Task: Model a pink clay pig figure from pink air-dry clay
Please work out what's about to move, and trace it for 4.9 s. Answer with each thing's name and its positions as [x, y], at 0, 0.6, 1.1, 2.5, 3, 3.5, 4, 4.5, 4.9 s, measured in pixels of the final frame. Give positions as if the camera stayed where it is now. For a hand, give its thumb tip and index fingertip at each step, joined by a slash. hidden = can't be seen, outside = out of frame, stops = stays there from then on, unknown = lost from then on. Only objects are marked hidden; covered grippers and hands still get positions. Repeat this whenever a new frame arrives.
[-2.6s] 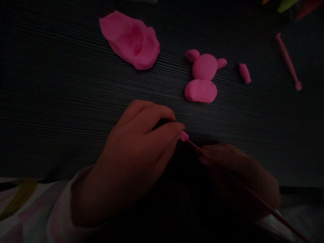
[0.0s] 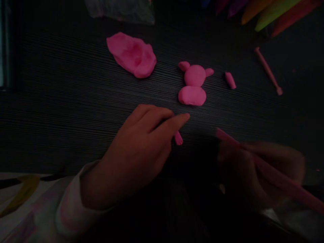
pink clay pig figure: [194, 85] [194, 85] [197, 85] [193, 87] [190, 87] [208, 66] hidden outside [254, 2]
small pink clay limb: [178, 138] [177, 133] [163, 89] [175, 91] [172, 87] [185, 62] hidden hidden hidden
pink plastic clay knife: [268, 171] [256, 117] [303, 99] stops
left hand: [168, 134]/[185, 119] [182, 140]/[179, 135] [163, 90]/[175, 75] [174, 92]/[170, 88] [150, 65]/[157, 60] [161, 36]/[156, 5] unknown
right hand: [222, 158]/[228, 145] [257, 112]/[247, 93] [225, 85]/[207, 76] [210, 94]/[198, 90] [189, 109]/[195, 86] [208, 96]/[218, 69] unknown

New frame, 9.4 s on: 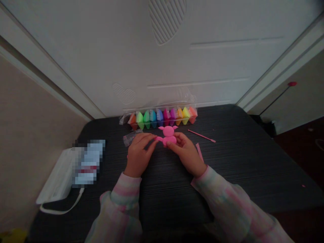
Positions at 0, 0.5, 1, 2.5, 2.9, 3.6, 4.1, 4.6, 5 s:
pink clay pig figure: [169, 136] [169, 136] [169, 136] [168, 138] [168, 137] [168, 137] [161, 149] [162, 158] [162, 158]
small pink clay limb: [159, 139] [159, 139] [159, 139] [160, 142] [160, 142] [159, 144] [161, 144] [164, 145] [166, 146]
left hand: [158, 141]/[158, 137] [158, 142]/[157, 137] [159, 142]/[158, 133] [163, 144]/[163, 141] [164, 143]/[164, 142] [164, 143]/[163, 143] [147, 135]/[146, 136] [159, 140]/[160, 132] [167, 147]/[167, 142]
right hand: [165, 143]/[169, 137] [166, 143]/[169, 136] [166, 143]/[169, 136] [165, 144]/[168, 138] [166, 143]/[166, 140] [165, 144]/[166, 139] [158, 154]/[164, 148] [164, 152]/[163, 142] [167, 147]/[169, 145]

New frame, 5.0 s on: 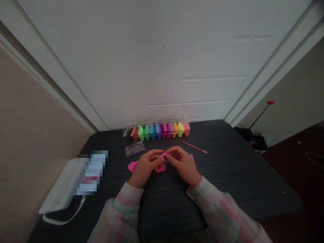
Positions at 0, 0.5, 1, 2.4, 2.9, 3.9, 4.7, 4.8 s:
small pink clay limb: [164, 155] [164, 156] [163, 157] [178, 145] hidden hidden hidden hidden
left hand: [164, 156]/[164, 152] [164, 155]/[164, 155] [165, 157]/[165, 158] [187, 188]/[187, 185] [174, 166]/[176, 170] [166, 159]/[168, 159] [133, 167]/[152, 147] [138, 176]/[162, 155]
right hand: [164, 156]/[166, 155] [164, 159]/[162, 156] [165, 161]/[163, 160] [179, 143]/[175, 143] [176, 146]/[178, 149] [174, 147]/[173, 153] outside/[147, 211] outside/[151, 204]

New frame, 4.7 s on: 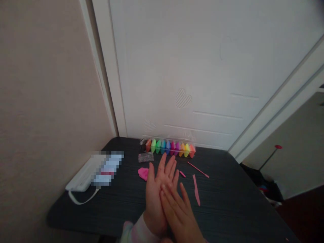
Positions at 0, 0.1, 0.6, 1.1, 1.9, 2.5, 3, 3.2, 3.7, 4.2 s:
small pink clay limb: hidden hidden [164, 219] [165, 216] [165, 211] [163, 217] [164, 219] [164, 218] [165, 197] [166, 175]
left hand: [153, 163]/[167, 154] [158, 169]/[175, 160] [153, 172]/[169, 163] [154, 174]/[172, 167] [152, 175]/[171, 167] [157, 178]/[174, 171] [157, 179]/[173, 172] [156, 179]/[173, 172] [157, 178]/[176, 171] [156, 144]/[176, 140]
right hand: [160, 235]/[161, 193] [162, 234]/[164, 190] outside/[161, 210] outside/[160, 207] outside/[159, 207] outside/[159, 209] outside/[159, 211] outside/[158, 212] outside/[159, 212] [165, 213]/[160, 169]

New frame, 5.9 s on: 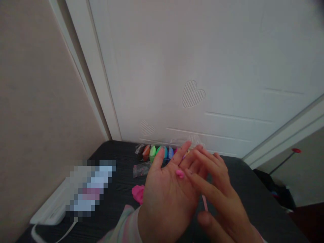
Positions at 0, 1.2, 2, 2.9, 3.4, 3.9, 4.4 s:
small pink clay limb: [180, 173] hidden [213, 183] [213, 186] [180, 187] [172, 180] [177, 176]
left hand: [166, 147]/[187, 139] [166, 145]/[194, 143] [172, 147]/[194, 143] [174, 148]/[195, 146] [168, 149]/[191, 144] [155, 145]/[177, 134] [153, 142]/[177, 132]
right hand: [196, 220]/[182, 172] [179, 208]/[171, 179] [209, 191]/[208, 180] [211, 190]/[199, 184] [176, 196]/[178, 185] outside/[171, 184] [174, 234]/[169, 178]

